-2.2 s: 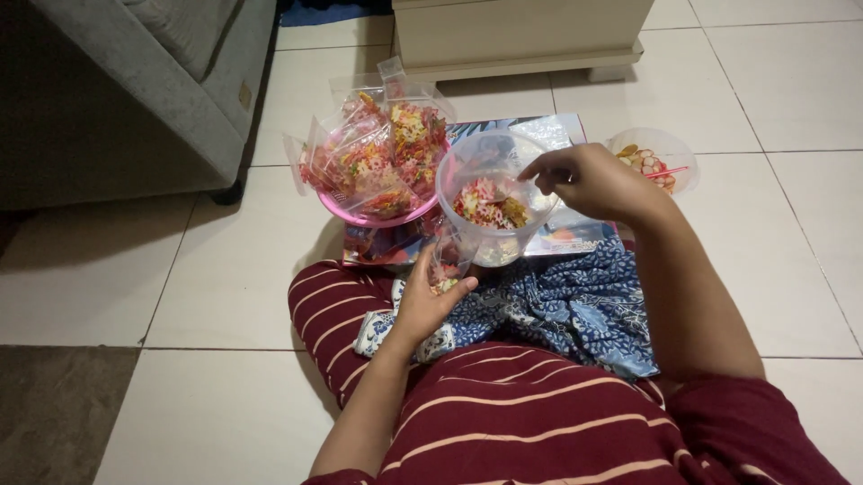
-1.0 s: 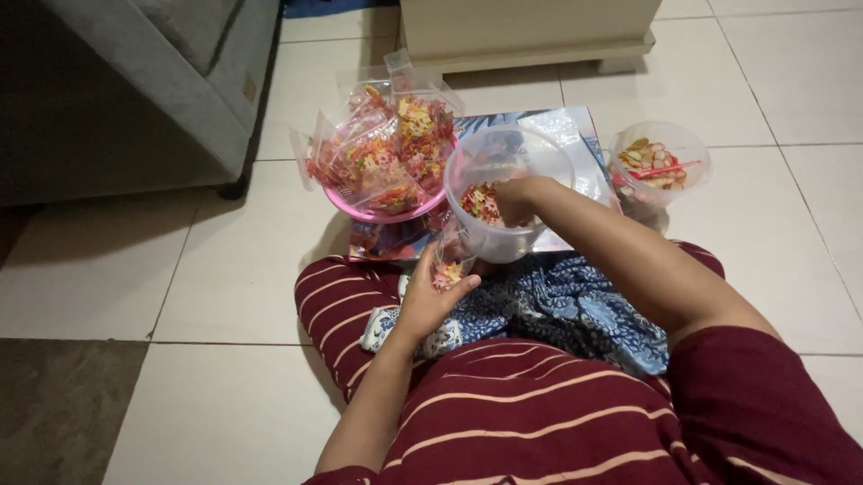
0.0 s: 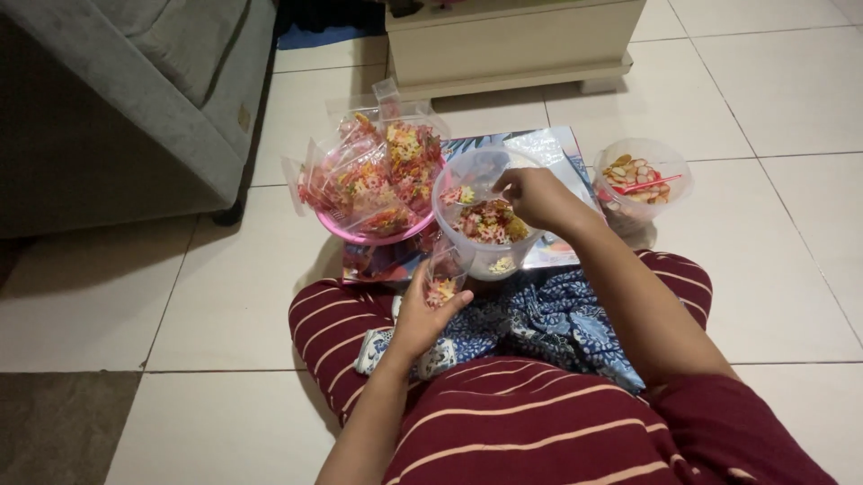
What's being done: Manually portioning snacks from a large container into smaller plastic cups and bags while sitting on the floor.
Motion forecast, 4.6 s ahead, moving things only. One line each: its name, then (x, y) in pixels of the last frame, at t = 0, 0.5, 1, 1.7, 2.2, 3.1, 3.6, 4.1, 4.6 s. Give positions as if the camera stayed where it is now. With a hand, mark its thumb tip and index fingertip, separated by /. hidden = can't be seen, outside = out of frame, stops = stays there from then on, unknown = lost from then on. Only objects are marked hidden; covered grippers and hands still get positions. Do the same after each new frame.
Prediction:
small clear plastic snack bag: (442, 280) (444, 276) (439, 278) (405, 274) (432, 269) (388, 288) (406, 290) (424, 273) (431, 268)
clear plastic spoon: (481, 193) (490, 207) (480, 200) (471, 195) (470, 199) (481, 221) hidden hidden hidden
left hand: (474, 294)/(444, 256) (477, 289)/(447, 248) (475, 292)/(446, 252) (441, 285)/(412, 251) (464, 283)/(434, 248) (428, 323)/(410, 248) (394, 314)/(395, 236) (415, 317)/(429, 225) (456, 276)/(450, 238)
right hand: (506, 198)/(497, 193) (527, 208)/(508, 200) (512, 212)/(510, 204) (490, 195)/(485, 193) (509, 202)/(492, 196) (507, 224)/(498, 221) (502, 235)/(495, 227) (457, 302)/(445, 273) (455, 300)/(444, 273)

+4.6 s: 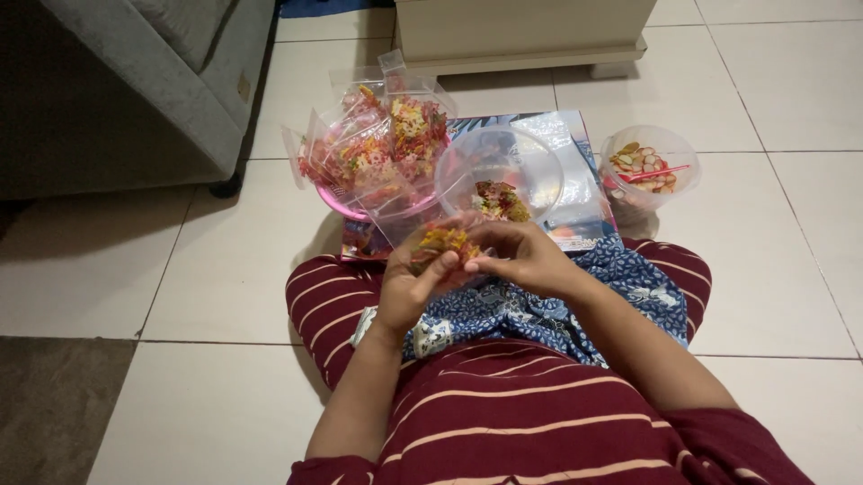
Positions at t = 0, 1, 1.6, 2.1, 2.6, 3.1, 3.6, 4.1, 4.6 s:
small clear plastic snack bag: (437, 242) (429, 276) (412, 254) (415, 253) (432, 246) (436, 246) (422, 241) (427, 243) (432, 243)
clear plastic spoon: hidden hidden hidden hidden hidden hidden (469, 189) (482, 175) (466, 194)
left hand: (463, 251)/(458, 213) (419, 294)/(452, 223) (422, 281)/(417, 206) (434, 274)/(420, 207) (457, 262)/(437, 200) (455, 259)/(438, 200) (448, 252)/(419, 201) (461, 254)/(417, 212) (461, 258)/(422, 212)
right hand: (460, 276)/(450, 248) (460, 302)/(448, 289) (490, 202)/(484, 199) (502, 221)/(489, 227) (506, 201)/(509, 199) (486, 213)/(490, 213) (488, 191)/(486, 188) (510, 172)/(506, 169) (489, 195)/(483, 197)

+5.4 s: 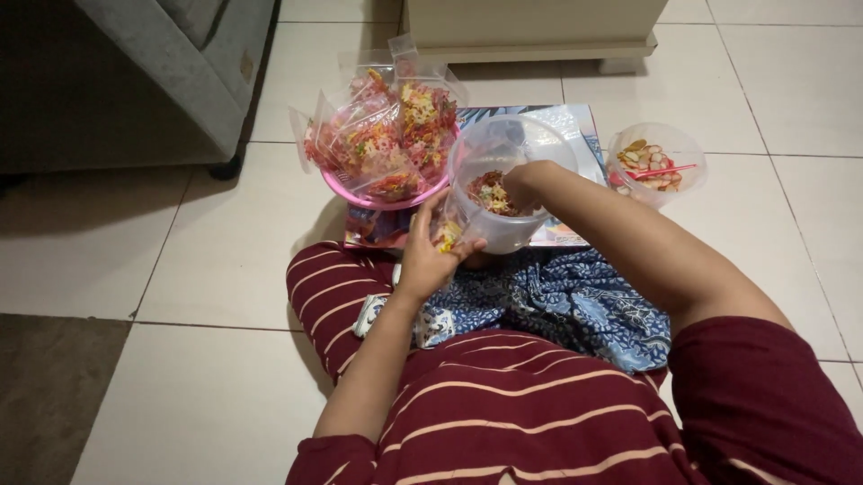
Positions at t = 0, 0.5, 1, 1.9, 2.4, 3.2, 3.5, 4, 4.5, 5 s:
clear plastic spoon: hidden hidden (487, 179) (506, 162) (517, 163) hidden hidden (491, 181) (493, 164) (507, 177)
right hand: (512, 190)/(517, 187) (492, 214)/(501, 208) (499, 181)/(509, 179) (539, 166)/(529, 161) (542, 160)/(534, 162) (508, 220)/(511, 209) (509, 210)/(509, 199) (500, 184)/(513, 183) (527, 166)/(518, 167) (528, 177)/(522, 179)

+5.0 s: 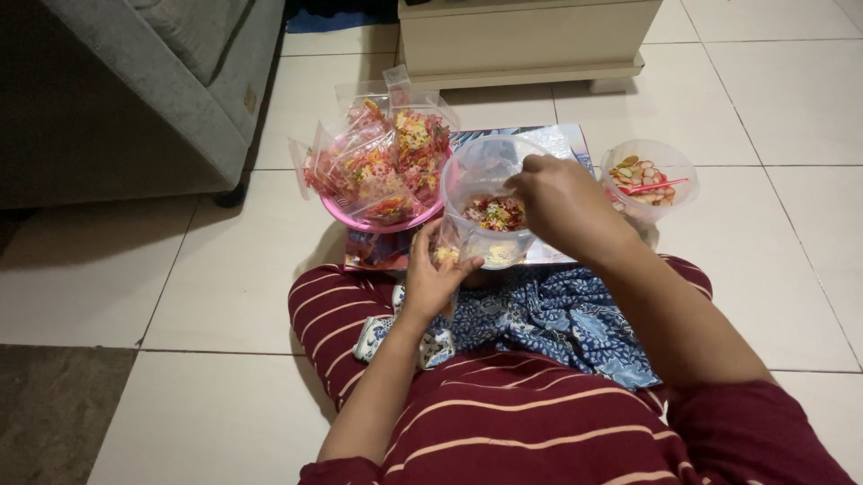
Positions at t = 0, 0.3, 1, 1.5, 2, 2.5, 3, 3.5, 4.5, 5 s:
small clear plastic snack bag: (449, 249) (448, 254) (442, 256) (445, 256) (446, 257) (442, 259) (441, 256) (442, 255) (434, 273) (460, 253)
clear plastic spoon: (496, 195) (489, 200) (478, 207) (478, 209) (478, 212) (478, 214) (496, 194) (488, 202) hidden hidden
left hand: (485, 266)/(443, 224) (480, 270)/(441, 224) (482, 269)/(441, 221) (486, 269)/(448, 221) (487, 270)/(450, 222) (481, 271)/(444, 226) (475, 269)/(434, 228) (479, 269)/(435, 226) (401, 284)/(438, 210) (489, 265)/(482, 243)
right hand: (516, 195)/(511, 197) (523, 194)/(525, 187) (489, 205)/(495, 205) (510, 213)/(509, 202) (510, 234)/(509, 222) (498, 217)/(489, 217) (521, 182)/(511, 184) (519, 195)/(506, 192) (470, 317)/(447, 263) (470, 284)/(473, 271)

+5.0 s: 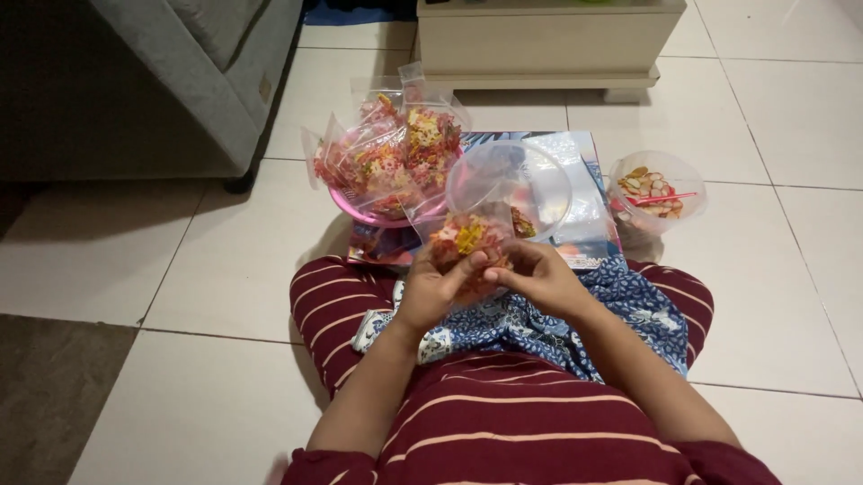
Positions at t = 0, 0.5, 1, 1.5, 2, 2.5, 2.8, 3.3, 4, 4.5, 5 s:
small clear plastic snack bag: (467, 247) (467, 247) (470, 249) (473, 252) (472, 266) (471, 274) (472, 287) (445, 284) (422, 272) stops
left hand: (494, 259)/(489, 239) (492, 258)/(491, 247) (492, 257)/(492, 249) (491, 258)/(488, 245) (492, 267)/(493, 263) (478, 282)/(494, 239) (478, 292)/(503, 242) (449, 280)/(466, 245) (430, 276)/(440, 240) (435, 273)/(445, 235) (437, 275)/(447, 237)
right hand: (474, 277)/(478, 264) (482, 270)/(489, 265) (486, 266)/(489, 262) (487, 273)/(488, 262) (485, 286)/(485, 273) (486, 286)/(486, 283) (475, 298)/(486, 301) (501, 311)/(492, 287) (497, 220)/(489, 217) (500, 215)/(501, 210) (510, 238)/(504, 227)

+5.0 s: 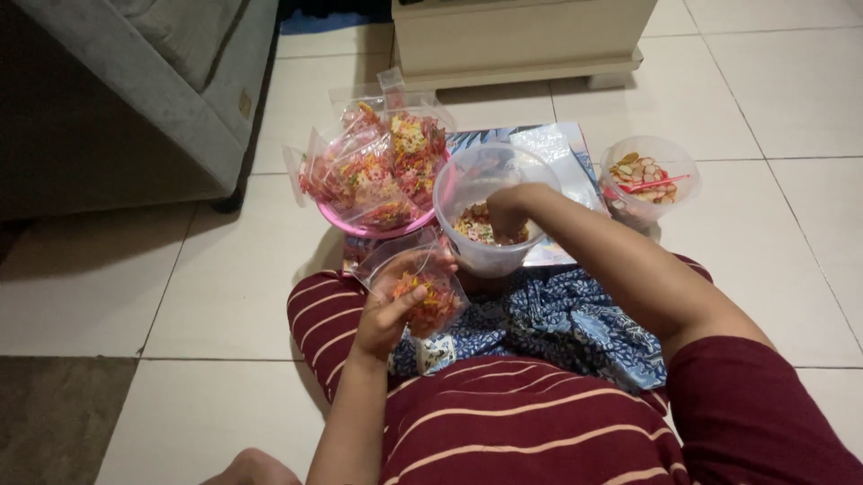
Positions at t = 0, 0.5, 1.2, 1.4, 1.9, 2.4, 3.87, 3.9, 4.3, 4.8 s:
small clear plastic snack bag: (414, 287) (428, 288) (454, 295) (444, 298) (421, 293) (429, 297) (442, 295) (441, 294) (440, 292) (451, 294)
clear plastic spoon: hidden (493, 215) (483, 214) (500, 187) (488, 193) (475, 199) hidden hidden (479, 191) (490, 188)
left hand: (428, 286)/(436, 245) (442, 288)/(447, 253) (471, 291)/(478, 265) (465, 290)/(470, 259) (440, 291)/(445, 258) (451, 290)/(452, 259) (474, 296)/(475, 265) (474, 296)/(475, 266) (466, 295)/(467, 263) (466, 281)/(472, 255)
right hand: (503, 235)/(496, 225) (518, 213)/(509, 206) (515, 213)/(499, 206) (523, 187)/(520, 184) (497, 242)/(490, 243) (508, 199)/(494, 195) (491, 227)/(490, 225) (490, 224)/(492, 221) (495, 190)/(489, 189) (530, 195)/(516, 188)

